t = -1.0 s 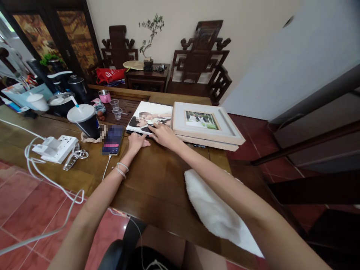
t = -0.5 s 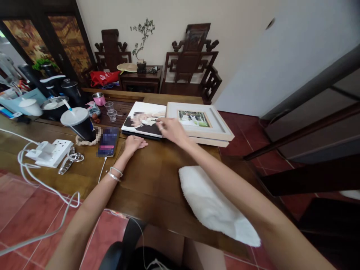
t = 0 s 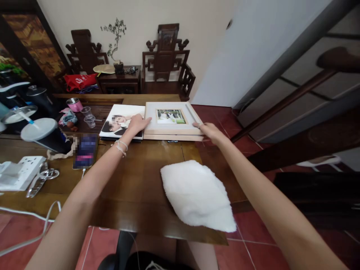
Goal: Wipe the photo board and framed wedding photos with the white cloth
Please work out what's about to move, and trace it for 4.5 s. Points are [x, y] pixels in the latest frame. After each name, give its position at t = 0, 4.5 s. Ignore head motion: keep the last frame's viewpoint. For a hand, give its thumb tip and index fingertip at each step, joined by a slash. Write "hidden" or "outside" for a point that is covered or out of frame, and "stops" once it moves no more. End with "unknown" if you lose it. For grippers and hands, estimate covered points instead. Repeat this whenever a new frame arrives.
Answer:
white fluffy cloth: [197, 195] [191, 176]
framed garden wedding photo: [171, 118] [157, 194]
left hand: [148, 121]/[144, 124] [121, 192]/[122, 173]
right hand: [194, 123]/[194, 125] [209, 211]/[184, 201]

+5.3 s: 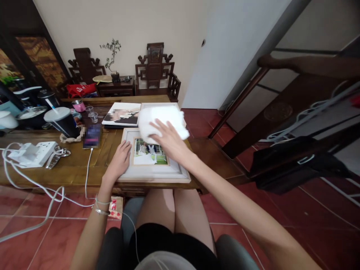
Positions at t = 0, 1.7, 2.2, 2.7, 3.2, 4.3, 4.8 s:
white fluffy cloth: [162, 124] [182, 156] [177, 147] [175, 135] [178, 158] [162, 155] [153, 142]
right hand: [154, 139]/[139, 137] [193, 164]/[170, 156] [183, 164]/[164, 157] [176, 147]/[160, 139] [181, 173]/[161, 172] [162, 168]/[146, 164] [149, 158]/[137, 157]

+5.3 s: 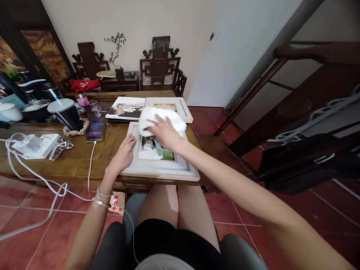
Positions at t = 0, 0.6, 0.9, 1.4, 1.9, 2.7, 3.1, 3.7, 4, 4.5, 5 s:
white fluffy cloth: [161, 122] [184, 123] [194, 138] [189, 127] [195, 158] [179, 157] [179, 156] [175, 162] [196, 148] [153, 122] [190, 124]
right hand: [157, 132]/[145, 131] [177, 130]/[169, 132] [194, 153]/[177, 155] [188, 139]/[173, 138] [190, 174]/[175, 177] [171, 174]/[158, 172] [177, 173]/[163, 170] [173, 183]/[159, 178] [203, 163]/[183, 157] [146, 132]/[139, 131] [187, 135]/[176, 135]

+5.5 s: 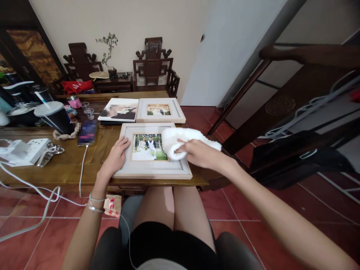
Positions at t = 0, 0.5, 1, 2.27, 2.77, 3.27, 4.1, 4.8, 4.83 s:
white fluffy cloth: [187, 143] [188, 142] [170, 121] [191, 152] [149, 163] [189, 141] [176, 156] [173, 151] [174, 154]
right hand: [191, 152]/[172, 155] [186, 159]/[171, 158] [168, 133]/[152, 133] [194, 172]/[175, 169] [151, 180]/[138, 182] [204, 148]/[181, 146] [176, 171]/[159, 165] stops

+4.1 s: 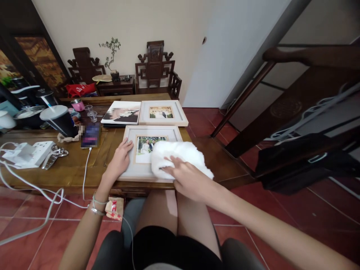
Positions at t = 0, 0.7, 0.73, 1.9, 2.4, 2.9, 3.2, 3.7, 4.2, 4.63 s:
white fluffy cloth: [179, 160] [177, 154] [177, 157] [170, 143] [175, 157] [167, 130] [170, 144] [161, 143] [163, 159] [153, 138]
right hand: [179, 175]/[162, 169] [179, 175]/[161, 167] [180, 176]/[161, 168] [173, 155]/[155, 145] [177, 175]/[158, 173] [164, 144]/[152, 138] [168, 161]/[154, 159] [164, 155]/[147, 153] [164, 175]/[146, 176] [148, 151]/[138, 150]

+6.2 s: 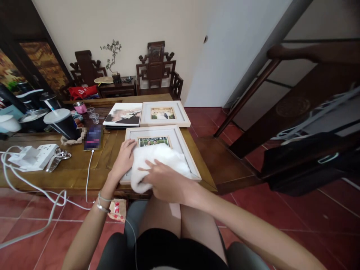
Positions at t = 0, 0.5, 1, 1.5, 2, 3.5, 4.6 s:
white fluffy cloth: [159, 167] [151, 142] [146, 126] [185, 127] [188, 134] [148, 166] [207, 169]
left hand: [131, 151]/[138, 143] [136, 149]/[140, 145] [136, 149]/[141, 145] [136, 149]/[141, 144] [138, 150]/[138, 143] [130, 142]/[136, 140] [137, 150]/[138, 143]

